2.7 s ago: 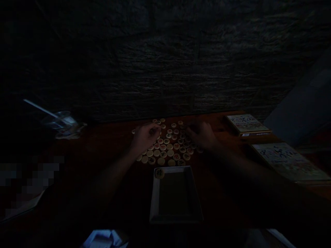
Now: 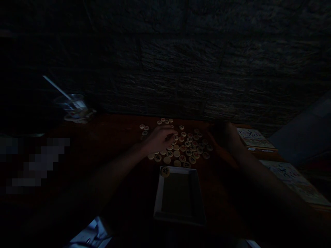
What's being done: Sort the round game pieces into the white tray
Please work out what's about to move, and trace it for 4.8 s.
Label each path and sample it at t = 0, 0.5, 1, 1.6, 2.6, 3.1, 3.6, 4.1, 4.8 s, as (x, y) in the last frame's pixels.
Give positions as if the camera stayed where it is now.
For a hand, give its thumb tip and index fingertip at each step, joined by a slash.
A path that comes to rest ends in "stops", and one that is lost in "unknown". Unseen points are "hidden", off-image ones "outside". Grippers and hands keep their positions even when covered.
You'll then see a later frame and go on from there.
left hand: (175, 136)/(180, 136) (183, 139)/(185, 138) (186, 141)/(188, 130) (187, 135)/(186, 133) (186, 141)/(186, 135) (185, 142)/(186, 136) (189, 144)/(189, 134) (184, 133)/(185, 130) (185, 133)/(188, 134)

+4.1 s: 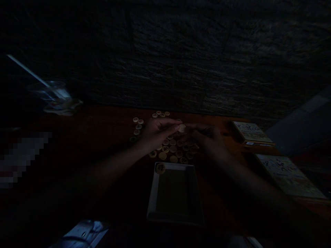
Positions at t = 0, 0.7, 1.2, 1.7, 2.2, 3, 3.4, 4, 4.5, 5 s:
round wooden game piece with red character: (182, 128) (183, 128) (178, 141) hidden hidden (170, 170) stops
left hand: (181, 126)/(182, 122) (183, 126)/(186, 127) (170, 116)/(175, 124) (170, 118)/(174, 125) (170, 118)/(174, 125) (168, 117)/(172, 123) (154, 107)/(158, 111) (156, 111)/(158, 112) (158, 116)/(161, 115) (168, 124)/(171, 124)
right hand: (184, 129)/(180, 126) (185, 134)/(181, 123) (181, 148)/(177, 140) (175, 173)/(170, 174) (174, 173)/(168, 176) (179, 164)/(175, 165) (209, 117)/(206, 118) (205, 126)/(201, 124) (198, 124)/(192, 127) (196, 121)/(191, 125)

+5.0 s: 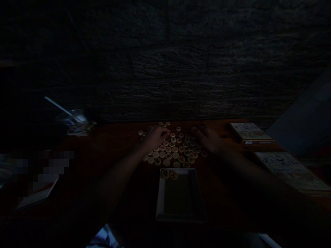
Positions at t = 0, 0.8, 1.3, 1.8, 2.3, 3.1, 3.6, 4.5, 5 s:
left hand: (169, 133)/(172, 133) (183, 143)/(184, 134) (183, 138)/(183, 134) (184, 139)/(185, 136) (185, 144)/(186, 137) (184, 141)/(185, 137) (184, 144)/(185, 135) (183, 136)/(184, 132) (182, 135)/(182, 135)
right hand: (193, 128)/(190, 132) (180, 141)/(179, 138) (182, 138)/(182, 135) (181, 137)/(181, 140) (180, 140)/(182, 142) (180, 139)/(180, 140) (181, 139)/(181, 137) (183, 139)/(182, 135) (184, 142)/(181, 135)

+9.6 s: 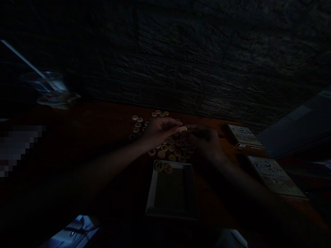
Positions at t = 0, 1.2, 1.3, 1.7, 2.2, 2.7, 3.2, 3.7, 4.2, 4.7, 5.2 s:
round wooden game piece with red character: (183, 130) (181, 129) (181, 129) (182, 132) (181, 133) (182, 133) (191, 136) (170, 161) hidden hidden hidden
left hand: (183, 129)/(183, 126) (183, 127)/(183, 124) (183, 127)/(182, 126) (183, 128)/(182, 128) (182, 126)/(180, 129) (169, 115)/(172, 123) (166, 113)/(168, 121) stops
right hand: (182, 133)/(181, 128) (184, 135)/(184, 130) (184, 135)/(184, 129) (183, 138)/(180, 131) (182, 139)/(181, 134) (183, 140)/(182, 134) (184, 138)/(182, 137) (174, 168)/(168, 162) (171, 172)/(165, 167) stops

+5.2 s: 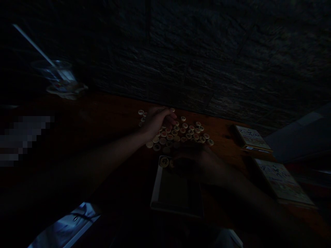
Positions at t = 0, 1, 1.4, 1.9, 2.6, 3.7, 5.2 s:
left hand: (173, 109)/(175, 118) (170, 122)/(173, 123) (169, 121)/(171, 123) (168, 120)/(170, 122) (173, 122)/(177, 122) (165, 113)/(169, 114) (155, 111)/(157, 113)
right hand: (178, 168)/(173, 164) (210, 124)/(207, 123) (211, 124)/(207, 124) (207, 125)/(204, 125) (205, 125)/(200, 125) (207, 124)/(200, 125) (211, 126)/(202, 126)

